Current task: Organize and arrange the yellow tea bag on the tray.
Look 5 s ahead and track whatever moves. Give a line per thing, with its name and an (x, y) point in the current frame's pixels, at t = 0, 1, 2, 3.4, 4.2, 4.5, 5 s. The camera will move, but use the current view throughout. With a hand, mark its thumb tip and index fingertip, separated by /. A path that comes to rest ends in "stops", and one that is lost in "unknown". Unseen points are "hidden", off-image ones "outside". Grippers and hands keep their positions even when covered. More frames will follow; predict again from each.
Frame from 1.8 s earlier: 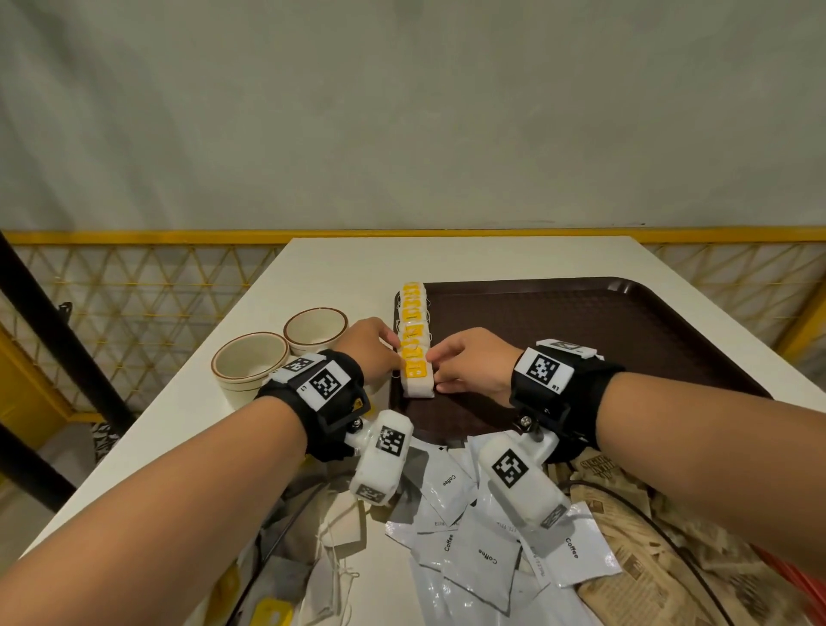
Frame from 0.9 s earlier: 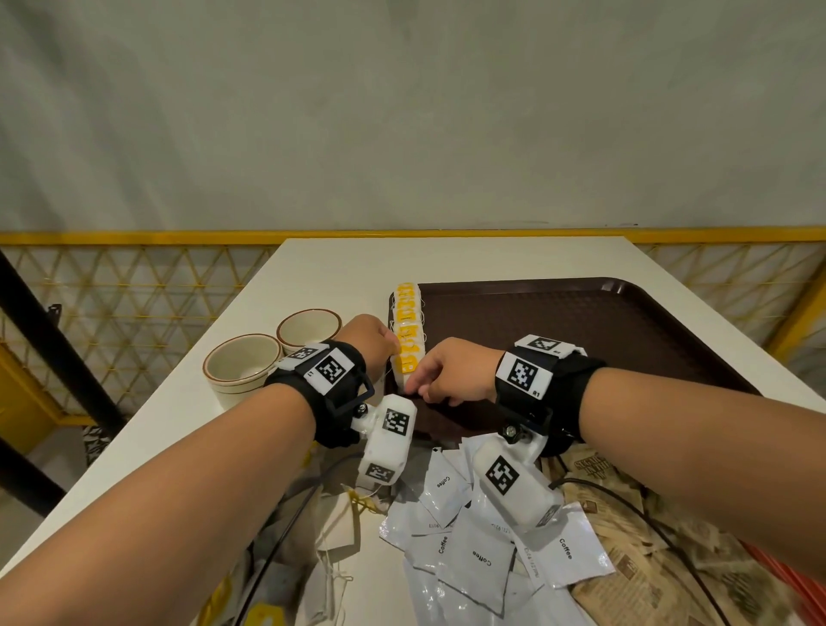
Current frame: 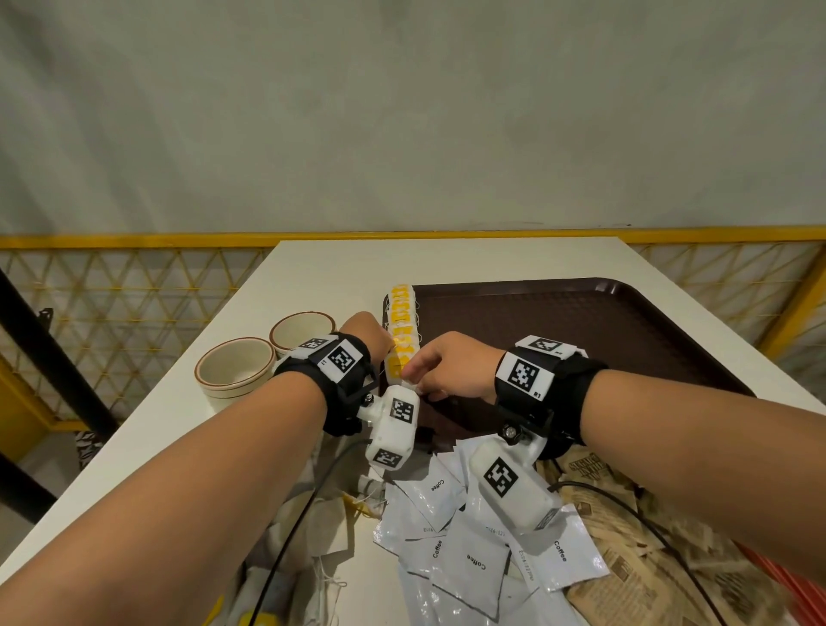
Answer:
left hand: (383, 339)/(382, 343) (384, 350)/(394, 332) (395, 355)/(387, 334) (387, 342)/(393, 337) (394, 356)/(387, 345) (393, 355)/(387, 341) (378, 295)/(394, 315)
right hand: (422, 387)/(402, 380) (433, 350)/(412, 346) (430, 355)/(411, 345) (435, 362)/(410, 357) (443, 362)/(419, 364) (421, 394)/(410, 400) (430, 341)/(417, 347)

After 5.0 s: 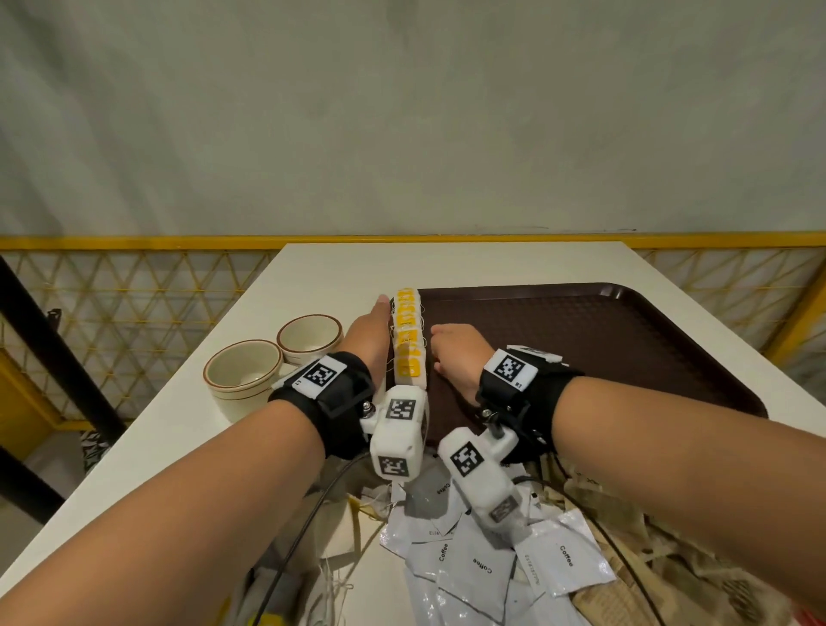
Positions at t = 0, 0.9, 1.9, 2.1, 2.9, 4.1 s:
row of yellow-tagged tea bags: (408, 339) (408, 334) (410, 331) (410, 326) (410, 318) (408, 332)
left hand: (385, 299)/(400, 318) (392, 284)/(396, 311) (397, 320)/(398, 322) (397, 320)/(390, 328) (405, 316)/(394, 325) (391, 309)/(394, 307)
right hand: (436, 345)/(423, 351) (426, 345)/(418, 339) (436, 346)/(422, 337) (450, 343)/(425, 336) (440, 349)/(417, 341) (426, 335)/(406, 331)

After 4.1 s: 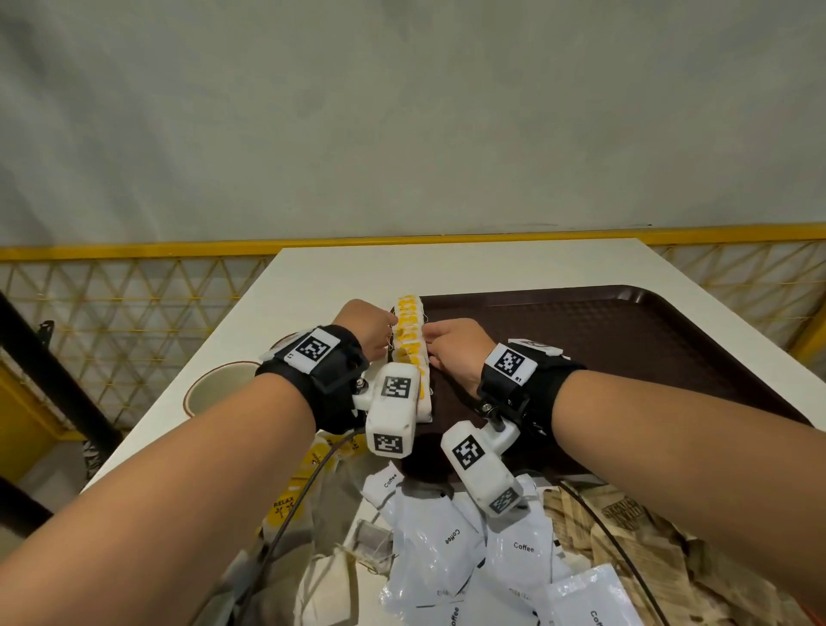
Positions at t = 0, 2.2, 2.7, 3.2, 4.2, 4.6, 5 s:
left hand: (391, 321)/(395, 319) (389, 313)/(389, 312) (371, 298)/(382, 328) (377, 303)/(396, 334) (366, 314)/(378, 338) (380, 304)/(391, 327) (388, 329)/(400, 343)
right hand: (430, 349)/(408, 345) (431, 347)/(417, 336) (439, 327)/(427, 327) (424, 355)/(420, 357) (432, 359)/(429, 363) (421, 353)/(413, 354) (427, 359)/(422, 355)

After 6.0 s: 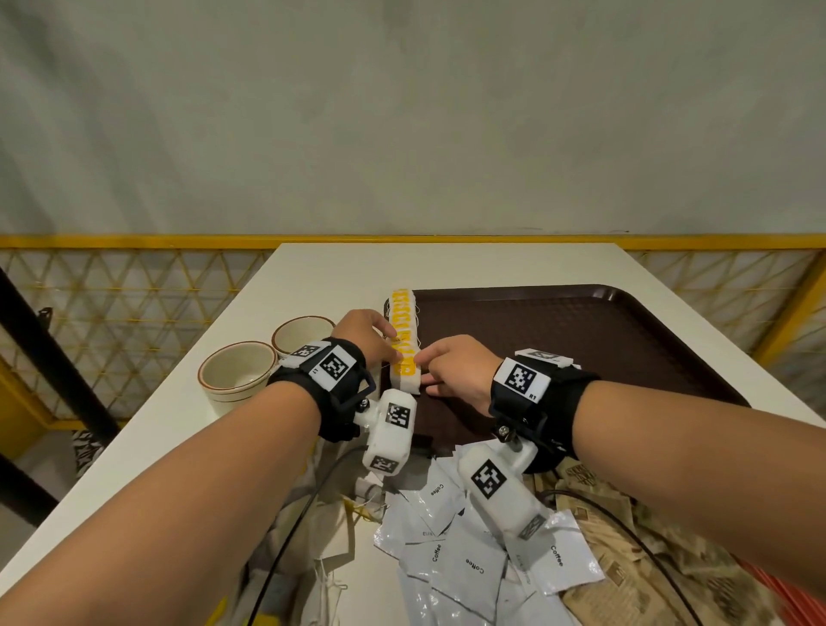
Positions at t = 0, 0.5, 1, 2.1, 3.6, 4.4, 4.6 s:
bunch of yellow-tagged tea bags: hidden hidden (274, 478) (454, 429) (472, 425) (459, 436) (469, 431)
left hand: (402, 357)/(394, 339) (340, 385)/(349, 372) (219, 512)/(243, 513) (406, 396)/(407, 384) (407, 413)/(407, 402) (419, 403)/(422, 405) (436, 416)/(440, 421)
right hand: (434, 366)/(411, 364) (343, 484)/(334, 463) (320, 519)/(296, 504) (454, 402)/(439, 416) (479, 423)/(474, 409) (467, 421)/(461, 414) (473, 412)/(465, 408)

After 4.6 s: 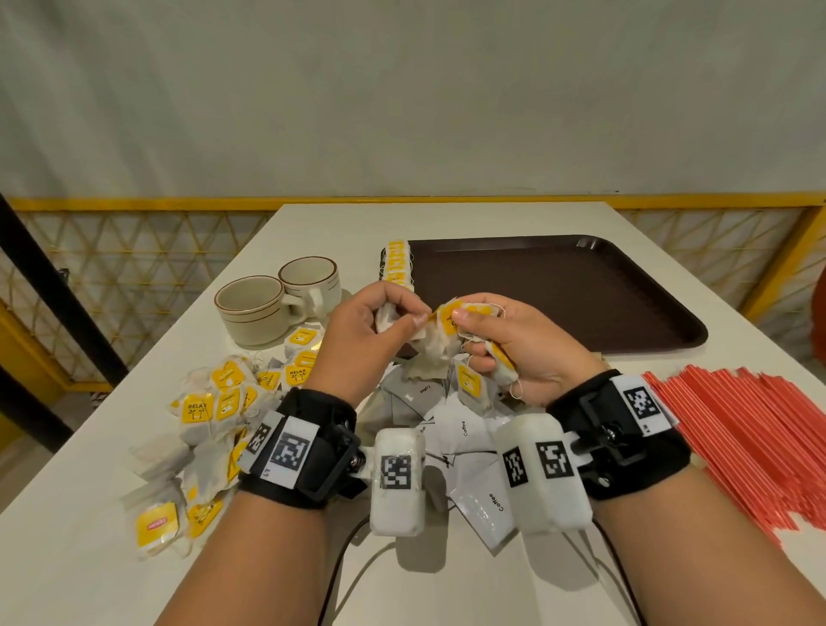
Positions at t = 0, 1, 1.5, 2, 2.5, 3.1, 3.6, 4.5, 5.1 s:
yellow-tagged tea bag: (470, 382) (468, 380) (471, 380) (457, 379) (470, 375) (465, 371) (465, 361) hidden hidden
left hand: (421, 317)/(423, 315) (402, 313)/(404, 300) (412, 316)/(412, 286) (411, 305)/(414, 296) (391, 298)/(393, 299) (431, 324)/(440, 317) (395, 322)/(425, 328) (413, 310)/(423, 312) (425, 321)/(431, 310)
right hand: (453, 314)/(446, 311) (447, 323)/(445, 319) (451, 312)/(449, 304) (438, 322)/(429, 315) (448, 318)/(448, 309) (450, 309)/(452, 297) (463, 292)/(460, 286) (444, 321)/(449, 322) (446, 320)/(446, 318)

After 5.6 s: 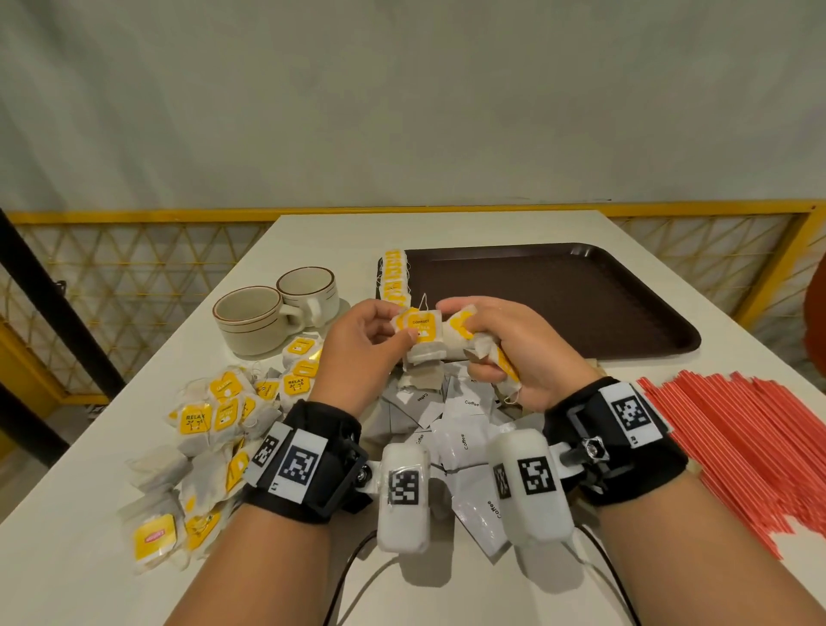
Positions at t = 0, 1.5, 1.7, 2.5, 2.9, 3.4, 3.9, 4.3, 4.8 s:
bunch of yellow-tagged tea bags: (434, 333) (387, 320) (392, 321) (403, 330) (369, 321) (353, 314) stops
yellow-tagged tea bag: (448, 341) (448, 341) (448, 341) (448, 341) (451, 339) (430, 311) (425, 364) (420, 375) (416, 370)
left hand: (416, 330)/(407, 315) (382, 314)/(367, 302) (385, 319)/(373, 303) (404, 322)/(394, 304) (369, 310)/(353, 297) (350, 299)/(336, 288) (354, 300)/(338, 290) (356, 301)/(339, 291) (358, 305)/(344, 293)
right hand: (465, 325)/(438, 316) (423, 450)/(421, 419) (435, 385)/(430, 385) (429, 329)/(418, 298) (445, 332)/(447, 310) (460, 305)/(428, 303) (425, 359)/(426, 369) (412, 368)/(417, 375) (410, 365)/(412, 369)

